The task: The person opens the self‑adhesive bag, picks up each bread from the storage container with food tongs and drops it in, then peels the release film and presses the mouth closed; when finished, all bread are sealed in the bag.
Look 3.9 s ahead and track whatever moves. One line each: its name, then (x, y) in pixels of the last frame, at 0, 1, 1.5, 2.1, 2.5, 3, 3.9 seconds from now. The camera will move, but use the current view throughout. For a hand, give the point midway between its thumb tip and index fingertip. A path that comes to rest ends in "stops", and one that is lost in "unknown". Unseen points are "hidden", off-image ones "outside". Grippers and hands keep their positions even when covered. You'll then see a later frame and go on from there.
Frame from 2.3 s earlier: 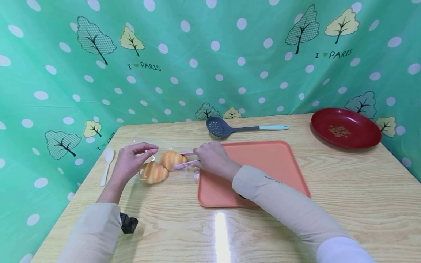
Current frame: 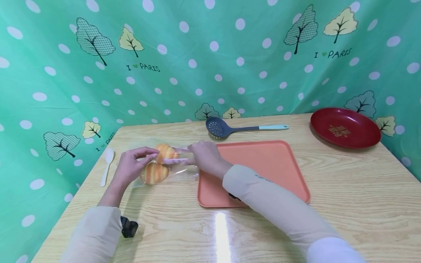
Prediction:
pink-tipped metal tongs: (187, 156) (192, 158) (206, 157) (232, 154) (261, 149) (299, 150) (340, 167)
right hand: (183, 161) (187, 162) (200, 158) (220, 154) (245, 149) (283, 151) (332, 169)

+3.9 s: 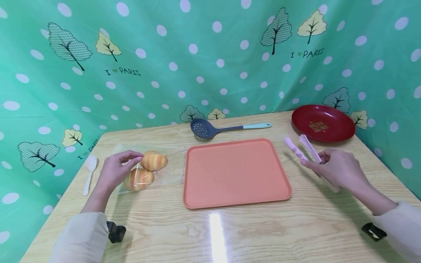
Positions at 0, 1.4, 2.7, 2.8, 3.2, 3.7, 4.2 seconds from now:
pink-tipped metal tongs: (312, 161) (303, 171) (288, 169) stops
right hand: (310, 164) (300, 171) (237, 151) (229, 151) (198, 155) (176, 167) (167, 176)

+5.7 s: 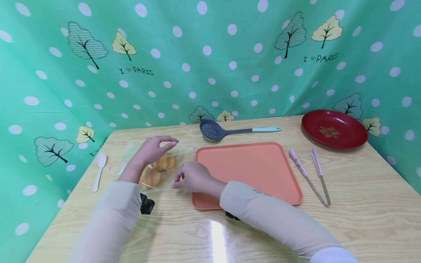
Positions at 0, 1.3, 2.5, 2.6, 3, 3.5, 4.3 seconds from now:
striped croissant bread: (165, 162) (165, 165) (154, 163) (154, 163) (150, 161) (148, 157) (150, 163)
striped croissant bread: (151, 178) (154, 180) (154, 186) (155, 185) (161, 182) (169, 167) (172, 171)
left hand: (173, 143) (176, 153) (155, 138) (152, 137) (139, 134) (125, 133) (119, 142)
right hand: (170, 189) (171, 188) (174, 172) (176, 170) (179, 160) (180, 143) (182, 142)

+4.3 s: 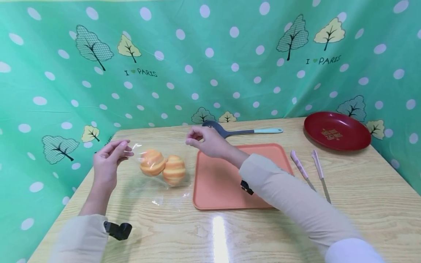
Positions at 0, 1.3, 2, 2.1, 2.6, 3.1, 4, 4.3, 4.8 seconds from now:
left hand: (123, 141) (128, 137) (129, 135) (127, 135) (123, 136) (123, 136) (129, 132) (133, 131) (138, 130)
right hand: (183, 142) (184, 135) (182, 137) (183, 137) (187, 136) (189, 135) (177, 123) (152, 127) (139, 130)

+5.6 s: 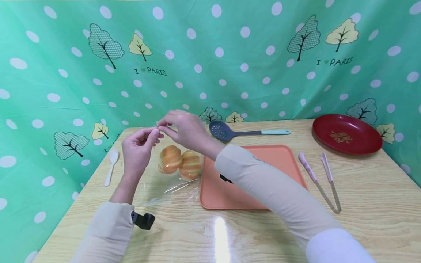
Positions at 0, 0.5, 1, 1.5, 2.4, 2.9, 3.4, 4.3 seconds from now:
thin clear release film strip: hidden hidden hidden hidden hidden hidden (169, 123) (187, 121)
left hand: (154, 130) (158, 130) (159, 130) (160, 131) (163, 131) (163, 132) (158, 128) (142, 124)
right hand: (155, 127) (157, 127) (162, 128) (159, 129) (161, 129) (163, 126) (171, 117) (195, 114)

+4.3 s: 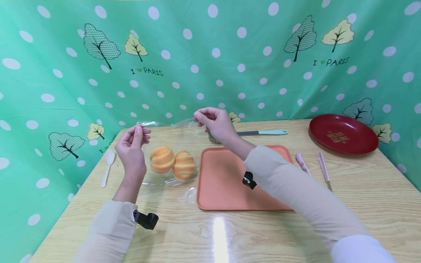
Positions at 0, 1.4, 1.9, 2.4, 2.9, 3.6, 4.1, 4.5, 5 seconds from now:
thin clear release film strip: (183, 121) (227, 116) (243, 116) (260, 103) (233, 133) (219, 192) (227, 217) (228, 221) (230, 224)
right hand: (191, 114) (248, 105) (267, 103) (280, 89) (245, 111) (231, 167) (239, 201) (245, 220) (250, 225)

